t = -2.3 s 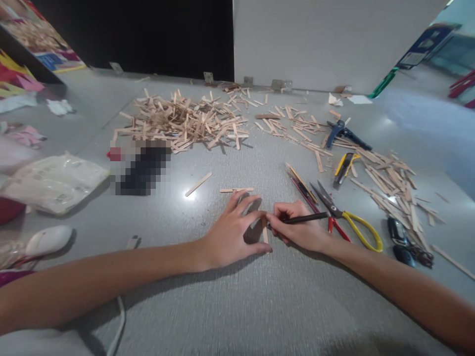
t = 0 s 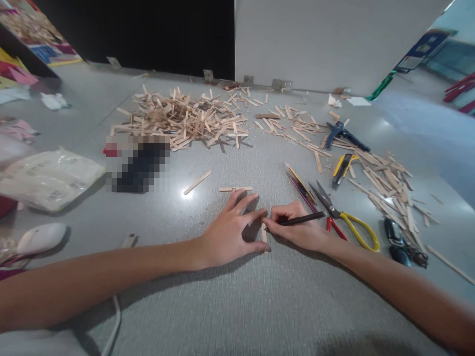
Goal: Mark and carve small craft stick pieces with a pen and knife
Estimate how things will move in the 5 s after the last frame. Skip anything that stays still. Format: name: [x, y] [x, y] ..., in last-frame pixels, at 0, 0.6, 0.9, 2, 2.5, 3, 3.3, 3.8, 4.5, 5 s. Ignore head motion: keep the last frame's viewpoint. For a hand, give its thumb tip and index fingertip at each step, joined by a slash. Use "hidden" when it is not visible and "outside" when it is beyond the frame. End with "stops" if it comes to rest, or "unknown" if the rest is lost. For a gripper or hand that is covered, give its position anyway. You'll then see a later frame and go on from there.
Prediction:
black pen: [300, 219] [309, 209] [305, 214] [301, 218] [300, 218] [299, 218] [300, 218] [300, 219] [307, 222] hidden
short craft stick piece: [264, 232] [264, 228] [263, 228] [264, 231] [263, 232] [263, 232] [264, 232] [264, 232] [249, 217] [237, 206]
right hand: [260, 221]/[279, 233] [265, 205]/[281, 221] [261, 211]/[277, 226] [263, 216]/[279, 229] [263, 217]/[281, 229] [263, 218]/[281, 230] [262, 220]/[281, 230] [261, 221]/[279, 231] [264, 214]/[268, 221] unknown

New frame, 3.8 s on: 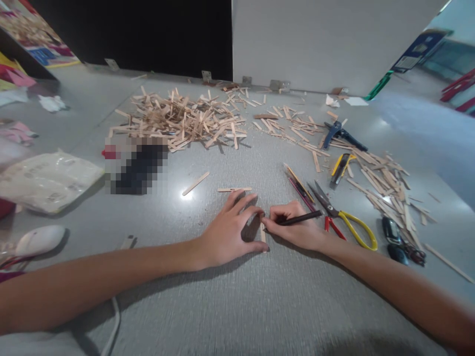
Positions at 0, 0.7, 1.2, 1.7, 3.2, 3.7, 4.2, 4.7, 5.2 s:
black pen: [298, 219] [305, 221] hidden hidden [320, 203] [302, 216] [302, 216] [299, 216] [298, 215]
short craft stick piece: [263, 231] [248, 217] [236, 206] hidden [287, 177] stops
flat wooden craft stick: [235, 190] [235, 190] [235, 190] [251, 192] [272, 181] stops
left hand: [267, 252]/[262, 216] [250, 216]/[259, 216] [247, 233]/[266, 234] [266, 232]/[270, 203] [276, 252]/[268, 227] [269, 251]/[265, 214] [273, 256]/[267, 217] [272, 254]/[267, 206] [273, 255]/[267, 212]
right hand: [259, 221]/[278, 231] [262, 214]/[267, 220] unknown

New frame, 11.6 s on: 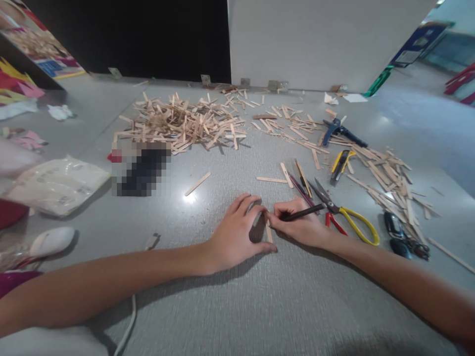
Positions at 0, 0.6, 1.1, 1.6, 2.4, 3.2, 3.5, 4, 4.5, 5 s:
black pen: [300, 213] [300, 213] [301, 214] [299, 214] [300, 212] [320, 176] [316, 145] [319, 155] [304, 148] [304, 148]
yellow and black pencil: [304, 177] [304, 177] [304, 177] [304, 177] [304, 177] [304, 177] [304, 177] [304, 177] [307, 178] [331, 175]
purple craft knife: [301, 190] [301, 190] [301, 190] [301, 190] [301, 190] [301, 190] [301, 190] [301, 190] [301, 190] [280, 190]
short craft stick piece: [269, 232] [269, 232] [269, 233] [269, 233] [269, 233] [261, 211] [262, 211] [262, 210] [262, 206] [261, 213]
left hand: [276, 252]/[268, 215] [276, 252]/[268, 215] [277, 252]/[268, 214] [277, 252]/[268, 215] [276, 252]/[267, 215] [259, 208]/[255, 192] [242, 203]/[244, 187] [250, 215]/[261, 198] [255, 221]/[265, 220] [261, 224]/[263, 205]
right hand: [266, 216]/[284, 226] [266, 217]/[285, 227] [262, 217]/[281, 229] [264, 218]/[283, 229] [267, 216]/[284, 228] [291, 172]/[293, 170] [300, 165]/[318, 178] [322, 159]/[318, 161] [314, 174]/[306, 180] [300, 168]/[297, 179]

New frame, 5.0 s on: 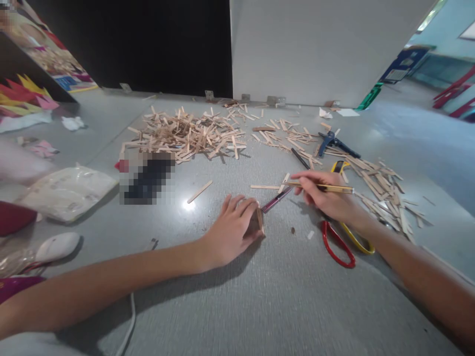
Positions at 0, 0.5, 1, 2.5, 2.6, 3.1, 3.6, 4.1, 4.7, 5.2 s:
yellow and black pencil: [319, 186] [300, 220] [295, 184] [296, 219] [295, 218] [292, 220] [292, 221] [291, 222] [289, 227] [291, 231]
short craft stick piece: [260, 221] [267, 233] [264, 229] [268, 230] stops
left hand: [261, 232]/[262, 213] [269, 242]/[258, 223] [235, 207]/[243, 192] [262, 258]/[271, 239] [262, 258]/[273, 238] [262, 259]/[274, 238] [260, 259]/[274, 237] [260, 260]/[273, 242] [263, 262]/[279, 247] [265, 262]/[278, 245]
right hand: [296, 178]/[294, 188] [264, 216]/[274, 227] [278, 196]/[278, 211] [269, 214]/[274, 227] [269, 214]/[275, 228] [266, 217]/[272, 231] [266, 218]/[271, 232] [266, 216]/[279, 233] [267, 218]/[279, 235] [268, 220]/[279, 237]

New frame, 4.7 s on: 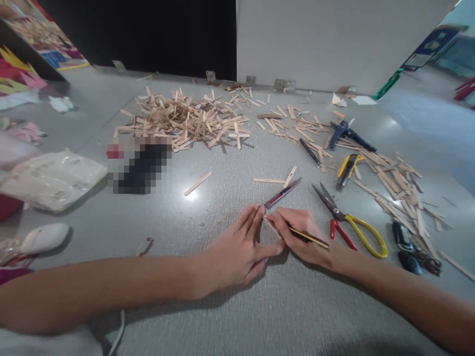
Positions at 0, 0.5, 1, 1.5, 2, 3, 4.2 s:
yellow and black pencil: [301, 232] [303, 235] [304, 230] [312, 218] [323, 214] [313, 215] [316, 213]
short craft stick piece: [272, 227] [273, 227] [273, 227] [282, 237] [278, 227] [270, 230] [270, 221]
left hand: [264, 259]/[282, 245] [267, 259]/[281, 243] [267, 261]/[284, 240] [272, 271]/[279, 266] [265, 262]/[281, 243] [255, 223]/[261, 228] [248, 229]/[257, 231]
right hand: [271, 215]/[284, 234] [272, 217]/[284, 236] [277, 209]/[284, 233] [284, 195]/[280, 215] [296, 189]/[287, 209] [286, 194]/[283, 219] [290, 191]/[284, 216]

